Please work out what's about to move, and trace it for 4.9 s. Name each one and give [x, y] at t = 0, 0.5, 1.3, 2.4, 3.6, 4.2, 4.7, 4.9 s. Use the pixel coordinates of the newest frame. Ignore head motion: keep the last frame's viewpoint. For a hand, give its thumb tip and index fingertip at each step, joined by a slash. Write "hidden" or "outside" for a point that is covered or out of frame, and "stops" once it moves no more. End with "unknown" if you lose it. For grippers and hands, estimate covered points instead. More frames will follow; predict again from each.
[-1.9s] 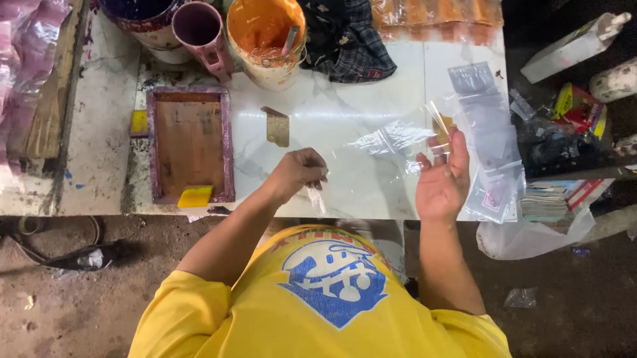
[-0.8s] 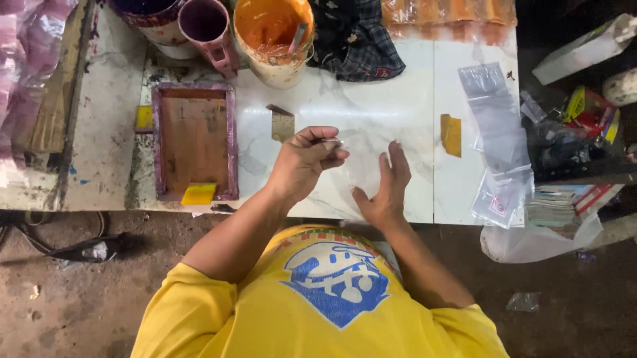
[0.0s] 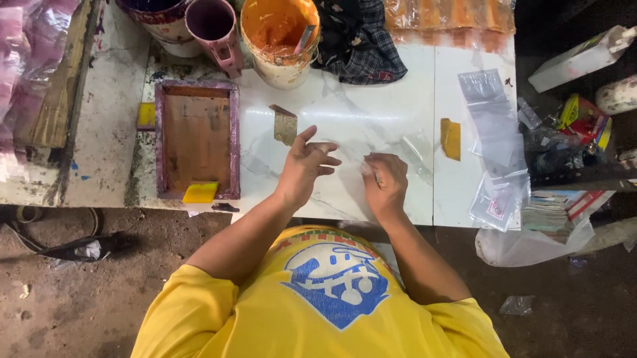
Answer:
long clear plastic bag: [370, 161] [368, 166] [366, 164] [359, 174] [357, 153] [360, 152] [363, 146] [358, 148]
left hand: [325, 150]/[315, 130] [311, 144]/[323, 163] [327, 158]/[331, 164] [296, 158]/[297, 163] [290, 132]/[292, 132] [287, 130]/[292, 127] [288, 123]/[292, 122] [294, 122]/[294, 124]
right hand: [365, 162]/[366, 164] [355, 170]/[357, 172] [345, 181]/[347, 172] [431, 167]/[437, 154] [425, 128]/[422, 130] [436, 126]/[433, 129] [438, 131]/[436, 134] [422, 143]/[426, 145]

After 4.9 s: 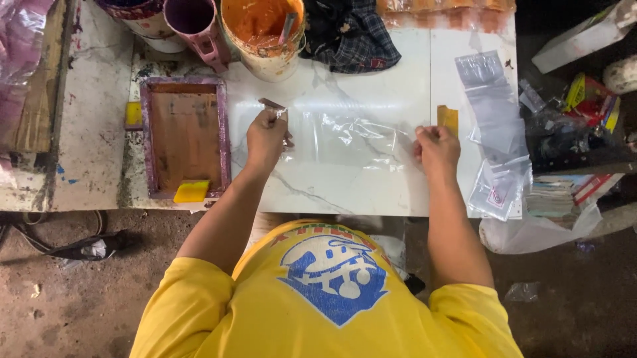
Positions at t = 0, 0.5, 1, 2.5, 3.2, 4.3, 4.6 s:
left hand: [282, 116]/[283, 117] [282, 126]/[285, 123] [279, 126]/[283, 123] [284, 138]/[268, 114] [287, 127]/[277, 112] [283, 122]/[279, 106] [282, 127]/[279, 111]
right hand: [418, 132]/[422, 134] [413, 142]/[414, 145] [427, 126]/[422, 135] [424, 136]/[436, 121] [425, 124]/[428, 121] [426, 116]/[422, 122] [434, 124]/[427, 128]

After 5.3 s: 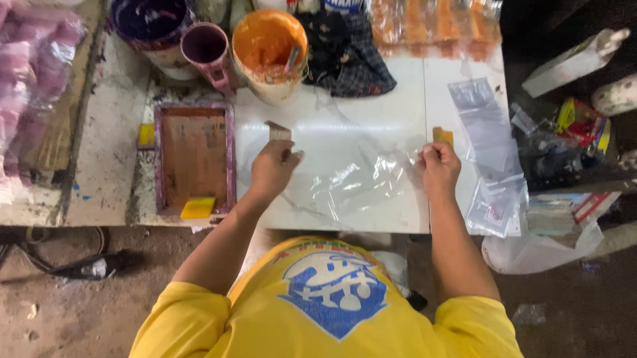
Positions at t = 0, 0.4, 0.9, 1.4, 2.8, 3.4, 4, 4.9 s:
long clear plastic bag: [360, 181] [360, 188] [359, 186] [354, 181] [354, 159] [354, 158] [353, 156] [353, 163]
left hand: [295, 156]/[292, 145] [300, 189]/[295, 182] [296, 185]/[293, 183] [287, 179]/[289, 168] [296, 155]/[287, 146] [285, 147]/[286, 148] [285, 137]/[287, 146] [283, 163]/[276, 149]
right hand: [427, 148]/[424, 151] [427, 148]/[426, 151] [426, 148]/[425, 151] [427, 148]/[424, 151] [429, 143]/[424, 147] [429, 147]/[434, 138] [428, 143]/[430, 141] [419, 170]/[428, 157]

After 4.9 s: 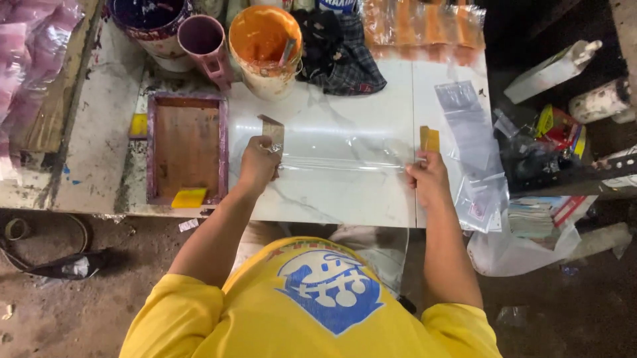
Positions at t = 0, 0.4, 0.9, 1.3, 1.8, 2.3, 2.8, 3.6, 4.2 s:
left hand: [275, 156]/[268, 144] [278, 160]/[267, 147] [277, 160]/[268, 147] [279, 160]/[270, 149] [280, 147]/[273, 136] [281, 137]/[276, 130] [281, 129]/[282, 129] [281, 126]/[284, 131] [277, 126]/[283, 131]
right hand: [407, 168]/[416, 155] [409, 169]/[417, 160] [414, 173]/[421, 167] [417, 172]/[420, 165] [413, 156]/[419, 153] [408, 151]/[412, 146] [407, 145]/[405, 148] [408, 140]/[404, 144] [412, 143]/[407, 145]

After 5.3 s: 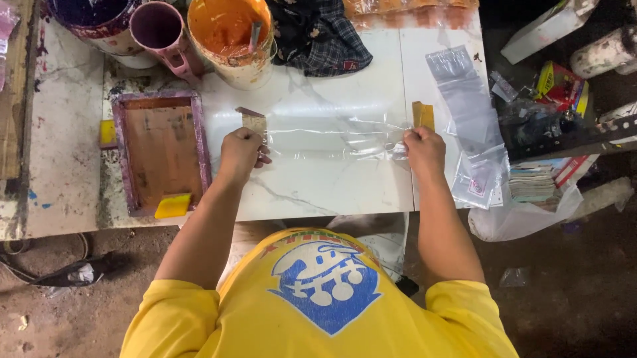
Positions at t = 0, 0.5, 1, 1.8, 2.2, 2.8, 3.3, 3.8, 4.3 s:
left hand: [258, 140]/[263, 141] [262, 151]/[265, 151] [266, 153]/[271, 155] [268, 154]/[269, 156] [268, 156]/[271, 156] [272, 157]/[271, 158] [272, 158]/[268, 154] stops
right hand: [408, 136]/[404, 140] [407, 152]/[412, 137] [412, 147]/[419, 136] [416, 150]/[420, 139] [416, 151]/[418, 142] [415, 153]/[417, 141] [416, 154]/[418, 142] [416, 154]/[420, 143] [422, 153]/[426, 144]

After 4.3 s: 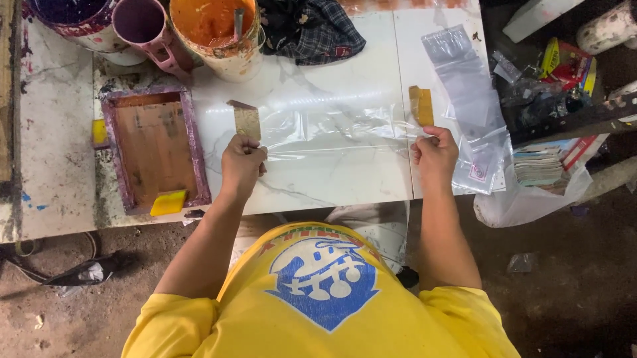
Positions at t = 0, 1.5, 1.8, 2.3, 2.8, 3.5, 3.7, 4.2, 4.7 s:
left hand: [261, 151]/[258, 146] [262, 156]/[259, 149] [255, 150]/[250, 145] [316, 152]/[297, 123] [315, 151]/[296, 122] [308, 161]/[290, 127] [312, 162]/[289, 127] [307, 164]/[278, 129] [308, 163]/[281, 130]
right hand: [420, 140]/[424, 131] [419, 138]/[423, 132] [428, 138]/[433, 132] [357, 127]/[371, 97] [407, 114]/[412, 87] [416, 118]/[418, 94] [434, 118]/[437, 97] [441, 120]/[442, 100] [377, 144]/[389, 118]

